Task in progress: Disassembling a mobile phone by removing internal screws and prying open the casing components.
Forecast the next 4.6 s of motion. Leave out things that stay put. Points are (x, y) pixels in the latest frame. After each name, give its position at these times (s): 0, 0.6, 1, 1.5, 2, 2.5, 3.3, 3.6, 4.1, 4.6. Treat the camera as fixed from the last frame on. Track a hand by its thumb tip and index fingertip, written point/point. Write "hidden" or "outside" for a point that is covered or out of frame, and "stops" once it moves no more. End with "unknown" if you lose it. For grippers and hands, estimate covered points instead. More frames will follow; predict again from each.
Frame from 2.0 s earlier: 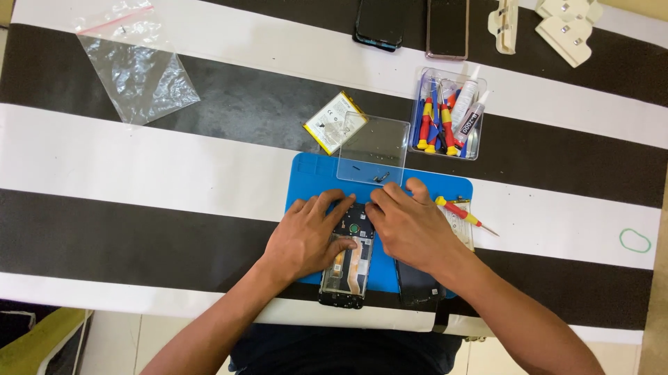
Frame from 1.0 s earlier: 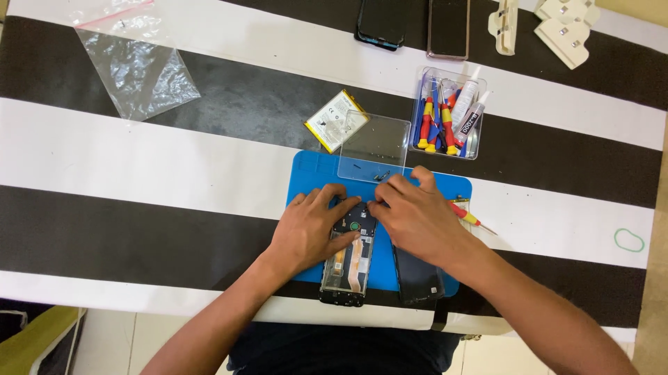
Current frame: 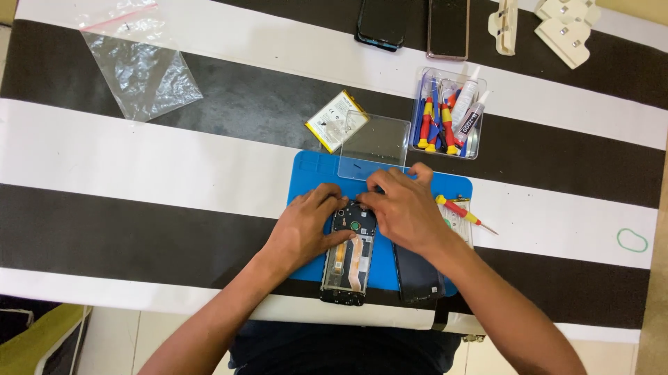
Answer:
right hand: (372, 198)/(365, 204) (359, 190)/(366, 199) (361, 190)/(365, 201) (358, 190)/(366, 205) stops

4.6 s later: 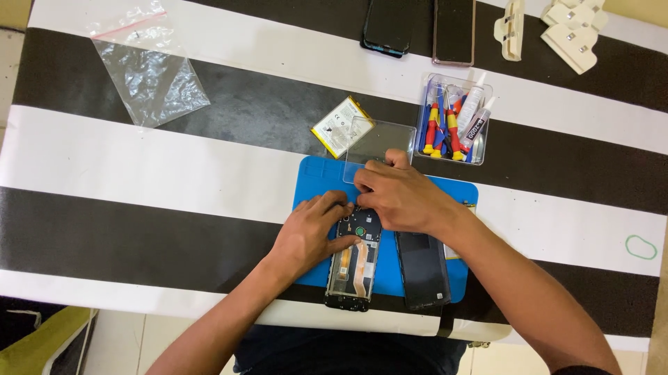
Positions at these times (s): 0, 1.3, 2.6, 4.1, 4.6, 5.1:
opened phone chassis: (354, 258) (355, 258) (355, 259) (371, 257) (374, 253) (375, 253)
left hand: (354, 239)/(351, 209) (355, 241)/(351, 207) (349, 247)/(350, 206) (371, 241)/(352, 206) stops
right hand: (361, 199)/(368, 213) (372, 187)/(371, 197) (399, 226)/(390, 227) (387, 251)/(387, 241) (388, 245)/(388, 235) (389, 246)/(390, 233)

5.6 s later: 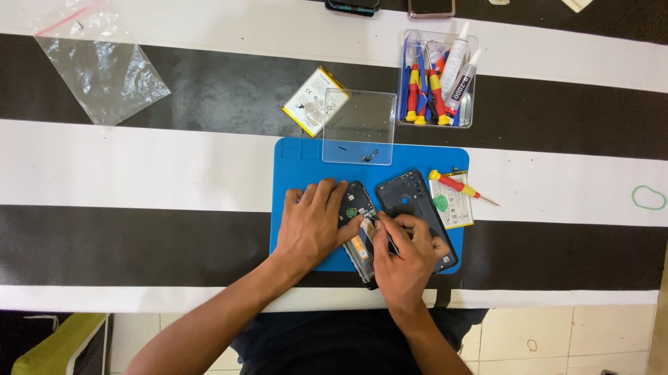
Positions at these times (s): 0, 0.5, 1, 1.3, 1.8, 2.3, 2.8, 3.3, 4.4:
metal tweezers: (385, 235) (387, 234) (393, 224) (393, 222) (394, 219) (392, 209) (388, 201) (391, 203) (391, 143)
right hand: (380, 224)/(381, 212) (381, 220)/(383, 209) (384, 207)/(381, 206) (382, 205)/(376, 206) (384, 201)/(376, 206) (381, 199)/(379, 205) (379, 206)/(382, 202) (382, 207)/(383, 206) (377, 137)/(378, 136)

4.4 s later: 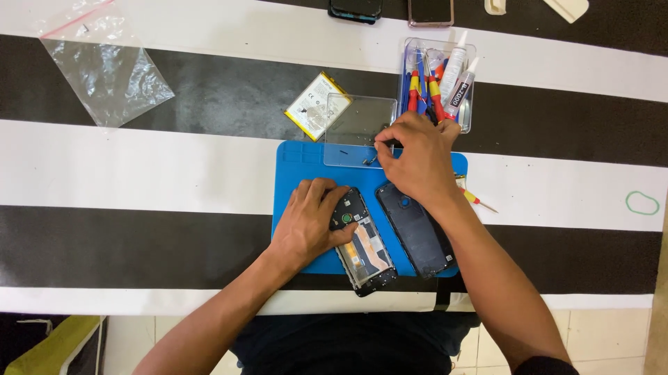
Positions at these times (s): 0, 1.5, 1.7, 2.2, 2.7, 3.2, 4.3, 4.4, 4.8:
opened phone chassis: (361, 243) (357, 239) (359, 232) (360, 237) (351, 231) (344, 213) (356, 199) stops
metal tweezers: (391, 147) hidden hidden (380, 243) (379, 240) (365, 223) (366, 207) stops
left hand: (356, 226)/(345, 191) (357, 221)/(343, 188) (357, 215)/(340, 185) (331, 247)/(335, 196) (321, 247)/(339, 193) (323, 247)/(310, 193) (338, 229)/(324, 181) stops
right hand: (379, 141)/(379, 140) (373, 220)/(369, 224) (374, 213)/(376, 213) (378, 243)/(377, 227) (373, 237)/(371, 228) (361, 224)/(356, 221) (355, 199)/(350, 202) stops

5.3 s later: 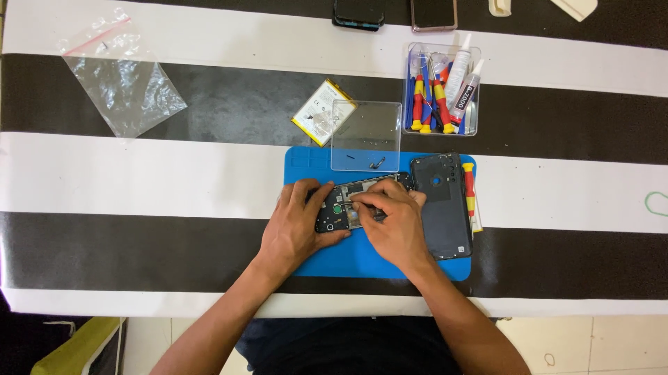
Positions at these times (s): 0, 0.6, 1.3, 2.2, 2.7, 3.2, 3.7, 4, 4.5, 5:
metal tweezers: (371, 210) (370, 202) (369, 200) (371, 202) (372, 201) (373, 202) (372, 204) (368, 207) (386, 195) (378, 212)
right hand: (358, 202)/(352, 202) (359, 192)/(354, 193) (359, 190)/(353, 193) (360, 190)/(353, 191) (360, 192)/(354, 192) (358, 192)/(353, 193) (359, 193)/(353, 192) (360, 194)/(354, 193) (381, 186)/(376, 179) (461, 191)/(474, 181)

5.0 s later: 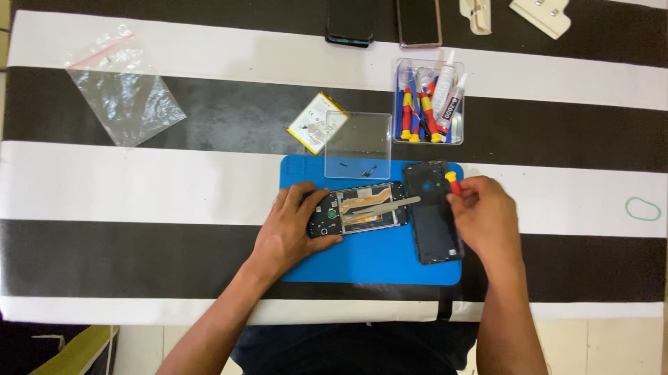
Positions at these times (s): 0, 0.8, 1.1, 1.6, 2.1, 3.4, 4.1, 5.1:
red and yellow screwdriver: (456, 192) (347, 175) (347, 176) (344, 184) (336, 190) stops
right hand: (449, 198)/(461, 188) (346, 180)/(355, 158) (348, 181)/(357, 161) (344, 185)/(347, 170) (332, 189)/(328, 174) (333, 188)/(330, 179) (333, 195)/(340, 184) (335, 190)/(336, 180)

